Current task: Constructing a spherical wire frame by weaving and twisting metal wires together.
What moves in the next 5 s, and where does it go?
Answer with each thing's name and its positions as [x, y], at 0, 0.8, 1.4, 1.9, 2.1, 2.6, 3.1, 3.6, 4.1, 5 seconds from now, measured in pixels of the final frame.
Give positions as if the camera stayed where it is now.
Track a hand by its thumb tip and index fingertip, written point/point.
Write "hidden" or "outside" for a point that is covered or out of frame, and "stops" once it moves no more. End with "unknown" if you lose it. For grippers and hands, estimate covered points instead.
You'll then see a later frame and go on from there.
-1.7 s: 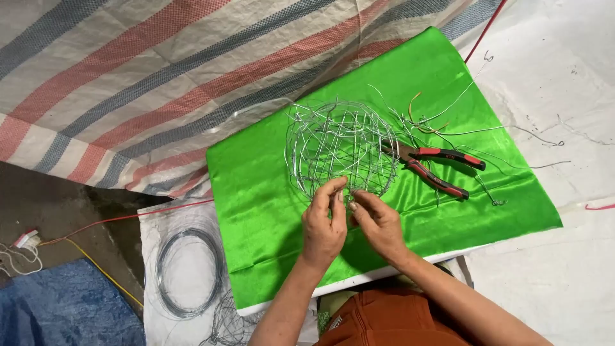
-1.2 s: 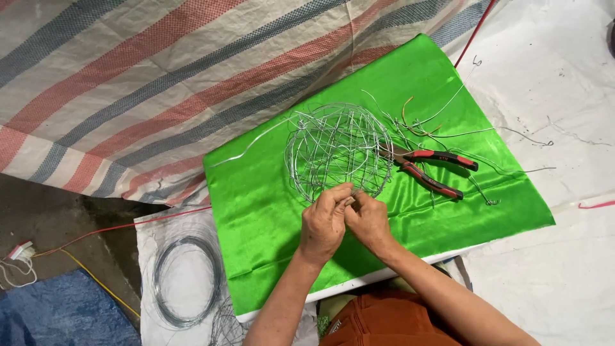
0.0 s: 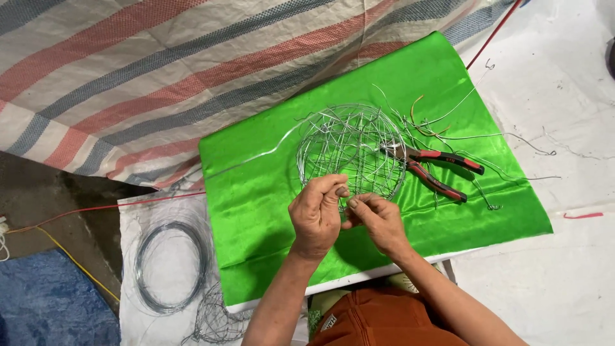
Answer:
spherical wire frame with long trailing wire: [351, 157] [338, 167] [336, 162] [332, 157] [334, 153] [332, 155] stops
left hand: [341, 182]/[346, 180] [305, 228]/[305, 221] [318, 201]/[324, 202] [308, 194]/[313, 194] [314, 192]/[319, 194] [310, 194]/[313, 196] [322, 186]/[316, 170] [329, 184]/[324, 170] [324, 175]/[321, 172] [322, 182]/[319, 182]
right hand: [351, 200]/[348, 204] [370, 210]/[366, 206] [371, 201]/[363, 189] [356, 208]/[349, 196] [335, 199]/[336, 183] [344, 196]/[342, 189] [347, 196]/[345, 181] [352, 184]/[339, 167] [354, 188]/[339, 170] [341, 191]/[334, 172]

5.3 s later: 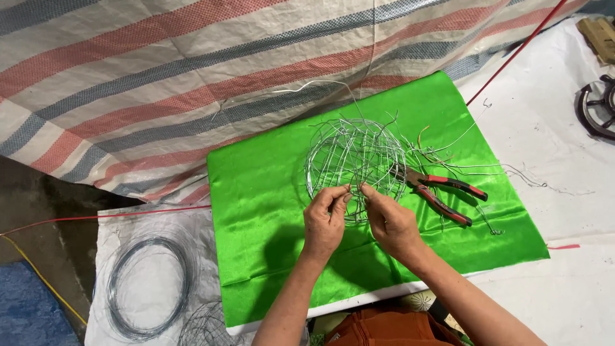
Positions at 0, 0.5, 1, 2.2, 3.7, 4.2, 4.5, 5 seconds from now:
left hand: [348, 192]/[348, 191] [344, 200]/[346, 193] [346, 199]/[347, 187] [334, 194]/[337, 188] [340, 199]/[339, 197] [331, 193]/[336, 183] stops
right hand: [369, 203]/[363, 186] [358, 201]/[355, 190] [362, 196]/[356, 189] [361, 196]/[356, 192] [355, 194]/[351, 190] [356, 195]/[350, 188] [357, 193]/[352, 192] [365, 193]/[357, 183]

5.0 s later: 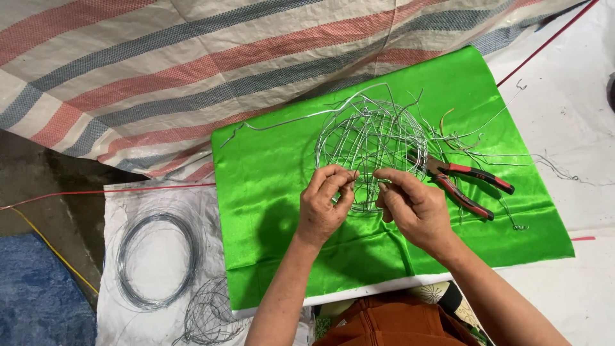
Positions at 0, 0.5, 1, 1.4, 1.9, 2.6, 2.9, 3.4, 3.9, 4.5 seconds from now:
spherical wire frame with long trailing wire: [371, 156] [370, 156] [370, 155] [369, 157] [372, 162] [368, 170] [369, 175] [368, 172] [375, 168] [381, 164]
left hand: [348, 180]/[354, 179] [345, 177]/[351, 175] [363, 191]/[369, 183] [372, 191]/[375, 182] [383, 188]/[373, 185] [386, 189]/[376, 189] [385, 192]/[375, 192] [382, 190]/[372, 190] [389, 193]/[383, 191] [369, 202]/[382, 187]
right hand: [385, 187]/[377, 176] [383, 179]/[379, 179] [389, 177]/[387, 178] [387, 180]/[386, 179] [382, 179]/[380, 181] [396, 224]/[387, 226] [401, 189]/[393, 187] [407, 174]/[412, 178] [404, 198]/[414, 201] [404, 200]/[390, 196]

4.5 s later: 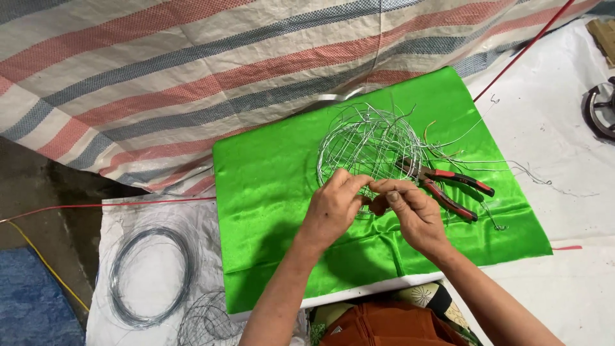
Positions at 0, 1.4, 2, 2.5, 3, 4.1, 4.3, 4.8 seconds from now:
spherical wire frame with long trailing wire: [368, 161] [374, 160] [375, 163] [378, 158] [369, 157] [407, 106] [428, 136] [385, 178]
left hand: [359, 197]/[370, 182] [369, 189]/[375, 184] [360, 184]/[366, 180] [366, 187]/[374, 183] [367, 204]/[382, 188] [381, 273]/[363, 255] [384, 300]/[372, 274] [365, 303]/[373, 301]
right hand: [388, 192]/[377, 189] [385, 205]/[377, 199] [411, 194]/[403, 186] [406, 178]/[406, 154] [415, 164]/[412, 149] [427, 123]/[421, 146] [466, 102]/[454, 128] [471, 125]/[455, 155]

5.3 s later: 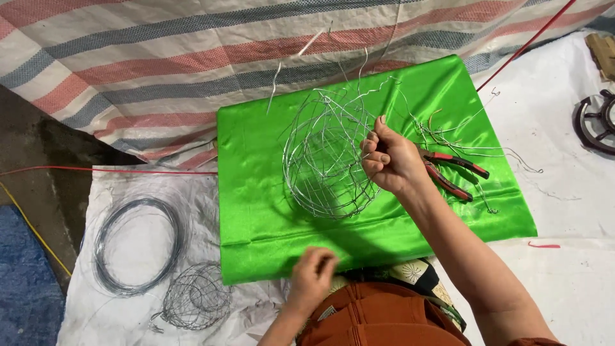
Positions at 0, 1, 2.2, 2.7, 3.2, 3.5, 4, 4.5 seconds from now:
spherical wire frame with long trailing wire: [332, 157] [336, 156] [336, 156] [332, 168] [339, 162] [339, 158] [339, 160] [345, 161]
green satin cloth: [362, 170] [349, 168] [372, 168] stops
left hand: [336, 262]/[334, 259] [208, 268]/[212, 273] [312, 204]/[309, 195] [343, 205]/[340, 188] [349, 193]/[348, 192] [339, 188]/[340, 187] [336, 190]/[337, 190] [332, 192]/[333, 193]
right hand: [376, 121]/[377, 138] [543, 225]/[541, 230] [402, 199]/[398, 191] [378, 197]/[375, 175] [370, 198]/[367, 174] [353, 192]/[352, 175] [373, 174]/[372, 177] [386, 168]/[383, 174]

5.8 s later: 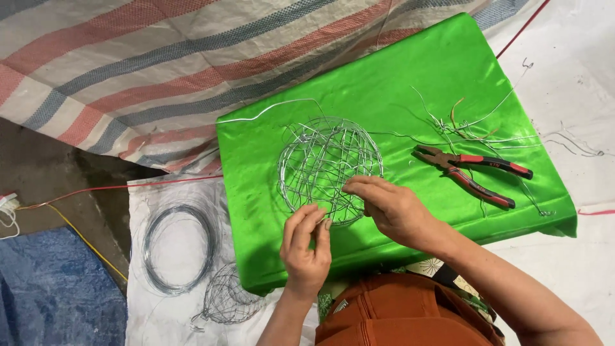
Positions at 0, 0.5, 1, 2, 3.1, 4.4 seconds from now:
spherical wire frame with long trailing wire: [331, 172] [329, 174] [328, 175] [326, 177] [315, 175] [329, 172]
left hand: [325, 222]/[323, 211] [331, 212]/[327, 202] [355, 230]/[329, 204] [359, 214]/[347, 203] [354, 212]/[343, 206] [337, 203]/[343, 199]
right hand: [368, 202]/[346, 188] [344, 198]/[330, 193] [361, 203]/[325, 199] [343, 212]/[332, 200] [345, 201]/[335, 194] [357, 197]/[344, 184]

